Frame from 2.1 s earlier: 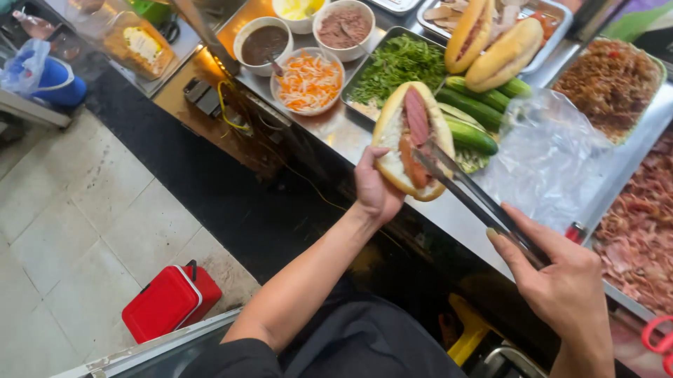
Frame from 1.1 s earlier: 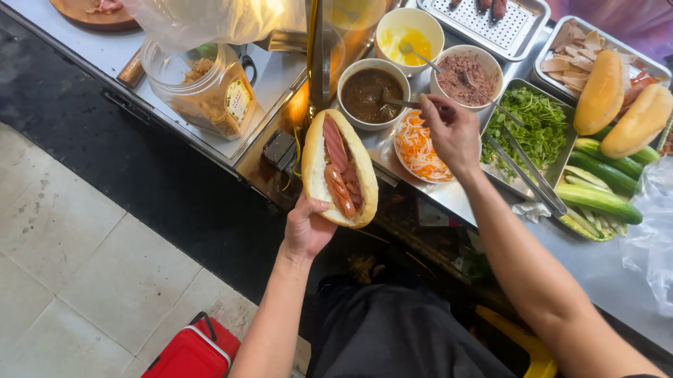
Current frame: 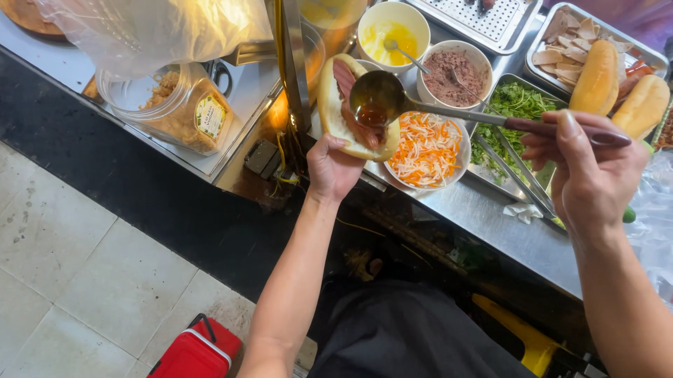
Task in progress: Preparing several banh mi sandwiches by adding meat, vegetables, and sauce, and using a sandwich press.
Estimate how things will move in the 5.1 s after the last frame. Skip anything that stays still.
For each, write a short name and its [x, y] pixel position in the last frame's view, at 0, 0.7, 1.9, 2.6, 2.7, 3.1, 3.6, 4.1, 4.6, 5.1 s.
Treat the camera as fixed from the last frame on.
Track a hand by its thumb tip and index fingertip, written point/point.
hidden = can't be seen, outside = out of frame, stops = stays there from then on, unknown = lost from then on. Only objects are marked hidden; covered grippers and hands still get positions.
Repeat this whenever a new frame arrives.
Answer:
baguette sandwich with sausage and meat: [355, 109] [366, 113] [345, 124] [361, 130] [355, 144] [382, 153] [616, 269] outside outside outside
sauce ladle with dark brown handle: [484, 118] [488, 135] [459, 93] [454, 107] [443, 107] [401, 124] [363, 176] stops
left hand: [339, 142]/[355, 100] [350, 152]/[361, 102] [337, 148]/[334, 105] [348, 162]/[347, 111] [337, 163]/[346, 125] [349, 155]/[376, 139] [606, 281]/[601, 254] outside outside outside
right hand: [566, 122]/[549, 123] [562, 177]/[561, 165] [523, 109]/[509, 100] [527, 129]/[511, 123] [507, 133]/[495, 124] [426, 149]/[427, 134] [600, 318]/[655, 299] outside outside outside

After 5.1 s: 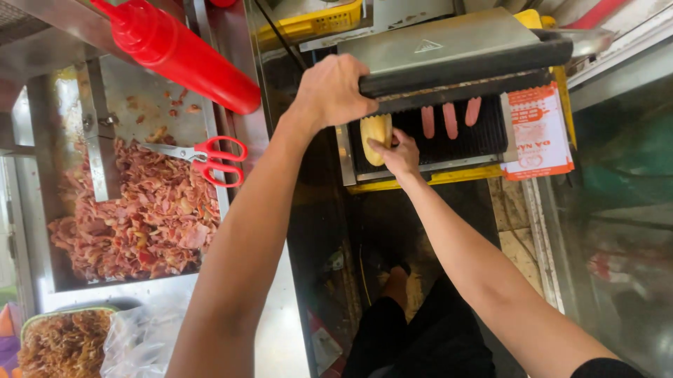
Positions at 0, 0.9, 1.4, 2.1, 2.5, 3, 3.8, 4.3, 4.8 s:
steel sandwich press lid with black handle: [447, 58] [362, 140] [350, 138] stops
left hand: [371, 104]/[361, 91] [335, 228]/[332, 214] outside outside outside outside outside outside outside
right hand: [369, 141]/[380, 135] [356, 241]/[356, 244] [181, 302]/[192, 300] outside outside outside outside outside outside

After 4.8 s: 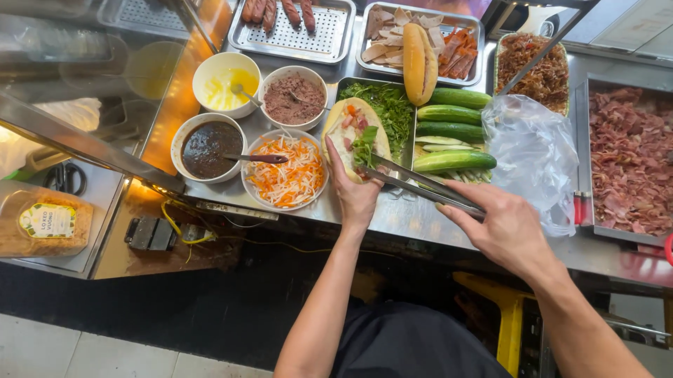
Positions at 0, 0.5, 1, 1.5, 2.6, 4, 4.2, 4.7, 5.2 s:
baguette sandwich with meat and vegetables: [356, 139] [349, 158] [343, 159] [394, 166] [435, 162] [494, 175] [511, 180] [592, 215] [562, 219]
metal tongs: [423, 187] [413, 153] [429, 121] [464, 163] [496, 205] [583, 231] [631, 239] outside outside
left hand: [386, 169]/[322, 137] [378, 187]/[315, 156] [370, 184]/[311, 153] [420, 200]/[365, 155] [463, 201]/[408, 153] [529, 231]/[472, 162] [547, 237]/[489, 164] [658, 262]/[620, 196] [612, 204]/[611, 203]
right hand: [446, 207]/[451, 181] [433, 179]/[438, 153] [442, 138]/[450, 124] [484, 189]/[491, 159] [512, 234]/[520, 219] [589, 267]/[616, 242] [632, 284]/[664, 261] [665, 221]/[631, 200] outside

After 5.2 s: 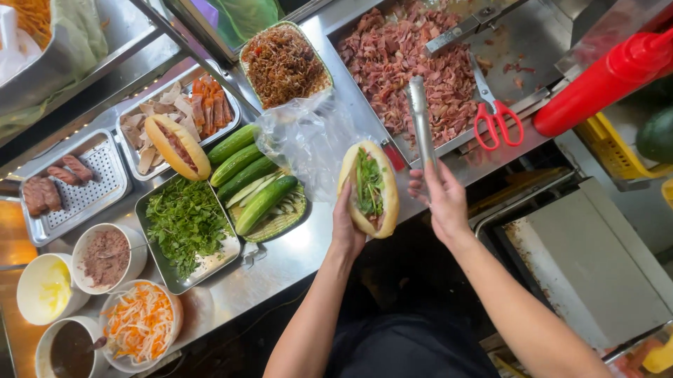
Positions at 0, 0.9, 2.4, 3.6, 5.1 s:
baguette sandwich with meat and vegetables: [369, 189] [396, 193] stops
metal tongs: [424, 131] [593, 356] [618, 335] [596, 325] [502, 194]
steel sandwich press lid with black handle: [587, 268] [596, 289] outside outside [621, 290]
pink sausage half: hidden hidden [616, 303] [607, 289] [468, 141]
pink sausage half: hidden hidden [624, 308] [611, 295] [484, 143]
left hand: [346, 182]/[360, 171] [488, 295]/[512, 281] outside outside [516, 290]/[524, 278]
right hand: [430, 167]/[422, 158] outside/[557, 366] [587, 344]/[608, 345] [568, 335]/[588, 337] [505, 213]/[516, 198]

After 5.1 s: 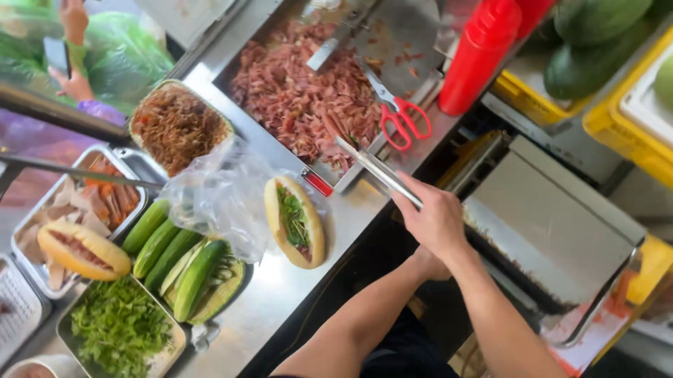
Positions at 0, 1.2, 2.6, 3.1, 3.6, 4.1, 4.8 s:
baguette sandwich with meat and vegetables: [294, 222] [271, 205] [196, 272] [149, 352] outside outside outside
metal tongs: [381, 173] [251, 243] [212, 329] outside outside outside outside
steel sandwich press lid with black handle: [547, 226] [437, 290] [437, 290] hidden hidden hidden hidden
pink sausage half: [334, 128] [237, 195] [147, 272] [99, 351] outside outside outside
pink sausage half: [342, 126] [255, 146] [226, 298] [170, 356] outside outside outside
clear plastic bag: [223, 197] [223, 197] [171, 214] [161, 281] [139, 331] stops
left hand: [461, 259]/[465, 243] [226, 224]/[247, 201] [221, 320]/[148, 294] outside/[132, 360] outside outside outside
right hand: [396, 192]/[402, 171] [300, 251]/[306, 224] [296, 276]/[268, 247] [129, 354]/[123, 321] outside outside outside

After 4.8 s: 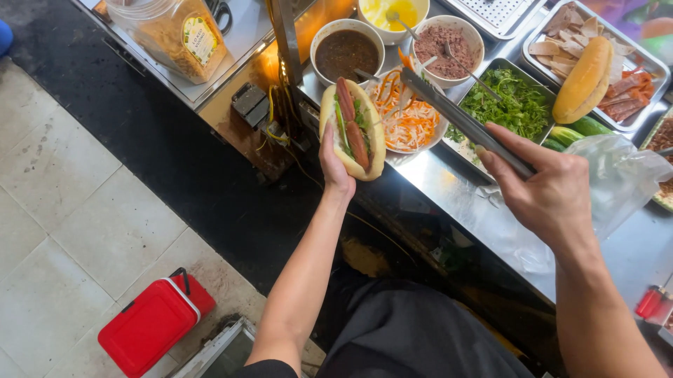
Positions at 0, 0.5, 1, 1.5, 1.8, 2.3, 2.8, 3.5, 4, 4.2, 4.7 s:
baguette sandwich with meat and vegetables: [352, 129] [351, 131] [389, 128] [384, 120] [413, 133] [427, 128] [398, 126] [322, 151] [332, 136] [337, 101] [360, 70]
metal tongs: [467, 124] [450, 142] [444, 137] [469, 168] [473, 145] [509, 130] [524, 122] [476, 106] stops
sauce ladle with dark brown handle: [368, 77] [368, 77] [368, 77] [368, 77] [368, 77] [368, 77] [368, 77] [382, 60] [428, 51] [465, 48] [483, 79]
pink sausage half: [345, 100] [342, 104] [382, 89] [370, 87] [402, 91] [422, 92] [395, 91] [314, 116] [327, 104] [332, 71] hidden
pink sausage half: [357, 144] [358, 145] [400, 146] [398, 141] hidden hidden hidden hidden hidden hidden hidden
left hand: [327, 126]/[339, 113] [322, 130]/[335, 114] [357, 129]/[371, 109] [343, 124]/[363, 100] [373, 141]/[389, 116] [385, 139]/[402, 111] [382, 140]/[388, 114] [308, 193]/[316, 146] [314, 168]/[327, 124] [323, 132]/[333, 89] [343, 103]/[354, 49]
right hand: [483, 155]/[493, 125] [460, 165]/[468, 142] [458, 164]/[464, 133] [480, 196]/[483, 162] [472, 180]/[484, 145] [485, 166]/[497, 132] [508, 153]/[527, 148] [390, 63]/[391, 52] [467, 48]/[461, 46] [524, 42]/[510, 44] [557, 86]/[540, 89]

